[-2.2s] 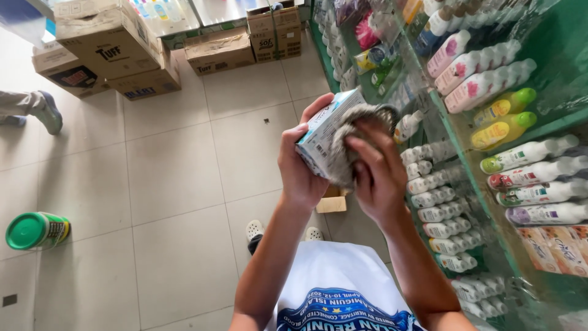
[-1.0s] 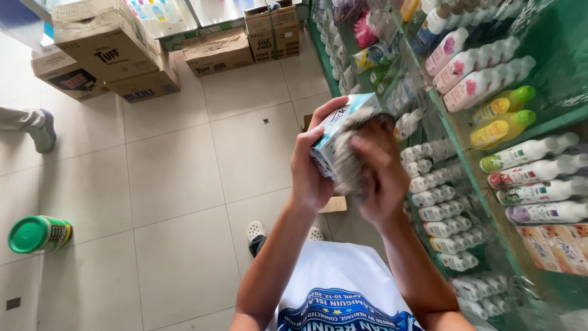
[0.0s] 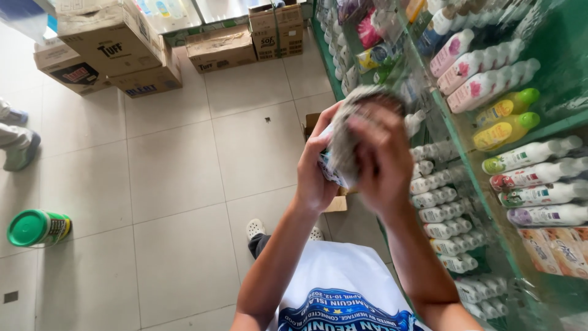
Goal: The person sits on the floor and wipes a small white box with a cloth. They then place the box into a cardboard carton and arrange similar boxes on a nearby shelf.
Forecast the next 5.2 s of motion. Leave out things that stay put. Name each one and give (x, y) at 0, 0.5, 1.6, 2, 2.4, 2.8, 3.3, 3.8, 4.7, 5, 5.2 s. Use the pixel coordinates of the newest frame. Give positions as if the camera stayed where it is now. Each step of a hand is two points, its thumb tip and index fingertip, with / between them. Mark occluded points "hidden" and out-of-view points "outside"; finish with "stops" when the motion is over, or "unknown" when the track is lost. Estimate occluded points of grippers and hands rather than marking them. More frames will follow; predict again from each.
small white and blue soap box: (338, 147) (340, 149) (358, 123) (336, 141) (342, 127) (359, 117) (348, 120) (331, 138) (333, 136) (333, 137) (334, 127)
gray cleaning cloth: (358, 129) (363, 125) (330, 161) (355, 137) (344, 144) (328, 154) (339, 140) (359, 128) (361, 129) (362, 132) (348, 152)
left hand: (324, 133)/(344, 100) (323, 135)/(340, 101) (311, 133)/(347, 97) (315, 132)/(337, 97) (318, 131)/(341, 96) (310, 130)/(343, 96) (316, 136)/(340, 99) (307, 129)/(328, 96) (309, 129)/(332, 94) (310, 129)/(334, 94) (304, 129)/(328, 94)
right hand: (360, 146)/(346, 118) (364, 140)/(351, 115) (329, 181)/(316, 158) (356, 158)/(339, 131) (352, 160)/(339, 131) (329, 175)/(317, 150) (341, 159)/(328, 133) (362, 145)/(348, 120) (366, 147)/(353, 120) (365, 153)/(355, 123) (353, 172)/(342, 145)

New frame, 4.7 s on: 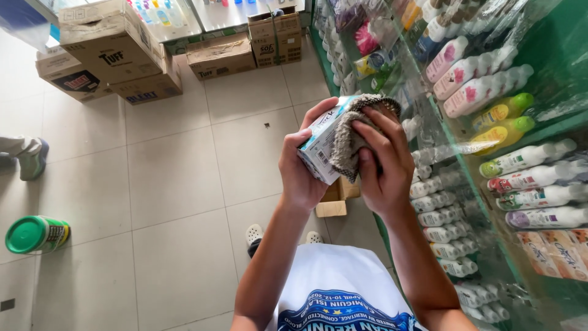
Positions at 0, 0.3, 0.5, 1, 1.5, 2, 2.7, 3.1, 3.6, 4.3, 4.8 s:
small white and blue soap box: (331, 140) (331, 140) (332, 131) (335, 128) (331, 126) (324, 124) (349, 145) (353, 152) (368, 127) (376, 125) (367, 158)
gray cleaning cloth: (358, 132) (359, 135) (347, 155) (331, 174) (344, 159) (360, 134) (384, 116) (370, 139) (360, 169) (356, 160) (386, 113)
left hand: (307, 133)/(330, 98) (308, 133)/(331, 99) (303, 133)/(326, 98) (300, 128)/(321, 95) (296, 126)/(318, 96) (288, 118)/(311, 110) (363, 187)/(356, 98) (369, 186)/(359, 99) (373, 189)/(355, 97) (374, 191)/(369, 118) (370, 199)/(362, 111)
right hand: (364, 150)/(350, 123) (362, 156)/(352, 126) (351, 174)/(340, 148) (334, 190)/(319, 172) (349, 172)/(337, 154) (363, 149)/(351, 131) (389, 131)/(375, 110) (373, 149)/(358, 130) (365, 179)/(347, 164) (345, 173)/(339, 161) (375, 121)/(378, 105)

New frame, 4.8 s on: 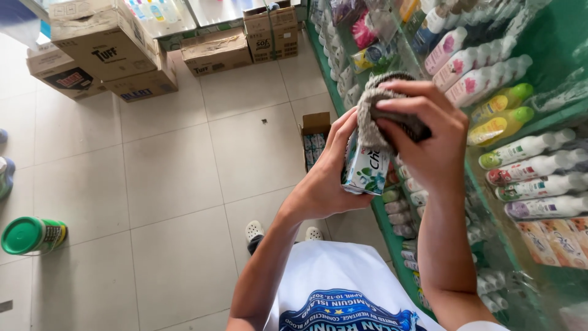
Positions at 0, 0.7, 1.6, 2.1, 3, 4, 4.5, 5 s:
small white and blue soap box: (367, 158) (348, 149) (337, 157) (331, 157) (322, 151) (323, 150) (324, 151) (325, 155)
gray cleaning cloth: (388, 112) (368, 120) (366, 151) (368, 141) (343, 152) (361, 156) (372, 150) (368, 161)
left hand: (370, 199)/(363, 110) (362, 183)/(345, 100) (310, 153)/(330, 146) (295, 137)/(316, 141) (307, 144)/(309, 139) (306, 141)/(308, 133) (307, 142)/(307, 136) (307, 144)/(309, 138)
right hand: (376, 121)/(380, 105) (363, 121)/(360, 113) (340, 153)/(378, 152) (350, 160)/(378, 129) (338, 166)/(336, 157) (364, 178)/(355, 150) (362, 160)/(363, 136) (365, 169)/(358, 149)

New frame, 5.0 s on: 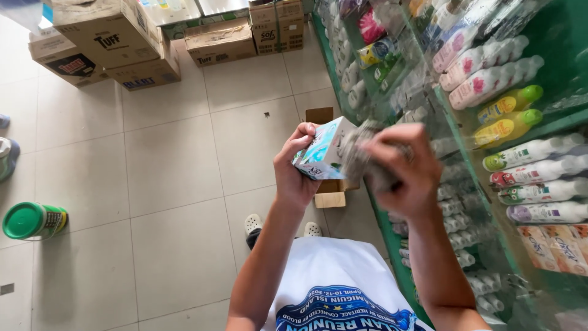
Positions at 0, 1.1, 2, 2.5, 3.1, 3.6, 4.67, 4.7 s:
small white and blue soap box: (325, 149) (328, 148) (324, 163) (318, 150) (350, 122) (368, 120) (327, 132) (327, 132)
gray cleaning cloth: (369, 156) (338, 168) (349, 155) (351, 161) (356, 151) (387, 155) (363, 142) (359, 143)
left hand: (308, 137)/(310, 132) (316, 138)/(320, 134) (312, 144)/(316, 139) (305, 139)/(309, 134) (309, 120)/(337, 107) (344, 137)/(353, 104) (304, 130)/(307, 130) (305, 129)/(307, 129)
right hand: (365, 165)/(359, 144) (339, 168)/(326, 159) (345, 164)/(334, 146) (352, 178)/(339, 150) (346, 161)/(364, 124) (349, 164)/(397, 128) (374, 145)/(357, 124) (378, 142)/(360, 119)

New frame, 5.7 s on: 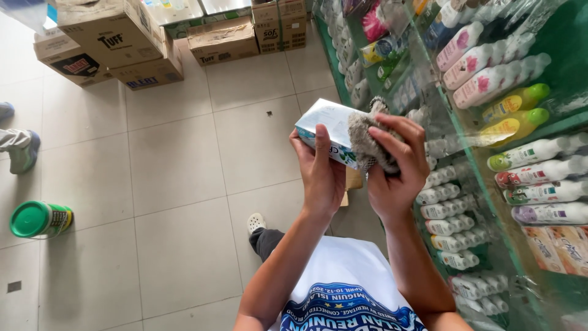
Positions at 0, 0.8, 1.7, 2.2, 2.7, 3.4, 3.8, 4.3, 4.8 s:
small white and blue soap box: (331, 129) (326, 118) (317, 112) (316, 114) (317, 117) (325, 123) (326, 115) (327, 121) (326, 120)
gray cleaning cloth: (371, 140) (380, 109) (367, 117) (371, 111) (367, 119) (371, 123) (353, 139) (379, 128) (366, 138)
left hand: (315, 129)/(309, 127) (307, 116)/(298, 112) (308, 112)/(289, 101) (308, 113)/(288, 100) (304, 116)/(292, 108) (298, 115)/(305, 115) (302, 122)/(305, 120) (296, 117)/(302, 119) (308, 122)/(305, 120)
right hand: (376, 145)/(367, 128) (380, 109)/(377, 91) (357, 115)/(361, 99) (361, 106)/(370, 93) (358, 113)/(364, 106) (366, 119)/(378, 113) (340, 144)/(354, 133) (373, 128)/(386, 123) (359, 141)/(371, 137)

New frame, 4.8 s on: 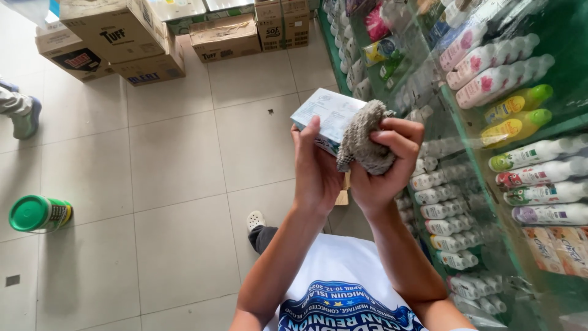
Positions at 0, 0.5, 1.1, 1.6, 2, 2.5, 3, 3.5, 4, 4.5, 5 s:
small white and blue soap box: (327, 120) (328, 124) (337, 130) (337, 125) (339, 126) (343, 118) (328, 118) (323, 112) (329, 115) (351, 138) (327, 142)
gray cleaning cloth: (367, 138) (385, 128) (385, 117) (389, 122) (393, 119) (362, 149) (372, 164) (376, 143) (384, 134) (379, 128) (359, 131)
left hand: (309, 121)/(307, 120) (300, 121)/(305, 114) (308, 121)/(323, 110) (312, 111)/(315, 112) (315, 112)/(317, 111) (314, 109)/(318, 111) (297, 109)/(301, 109) (293, 106)/(296, 106) (292, 107)/(306, 106) (332, 142)/(337, 110) (339, 161)/(324, 131)
right hand: (360, 141)/(372, 137) (380, 127)/(393, 132) (378, 124)/(397, 107) (354, 133)/(399, 106) (360, 124)/(402, 102) (357, 150)/(361, 144) (367, 162)/(368, 148) (372, 156)/(359, 149) (387, 148)/(384, 129) (373, 142)/(372, 130) (355, 144)/(347, 129)

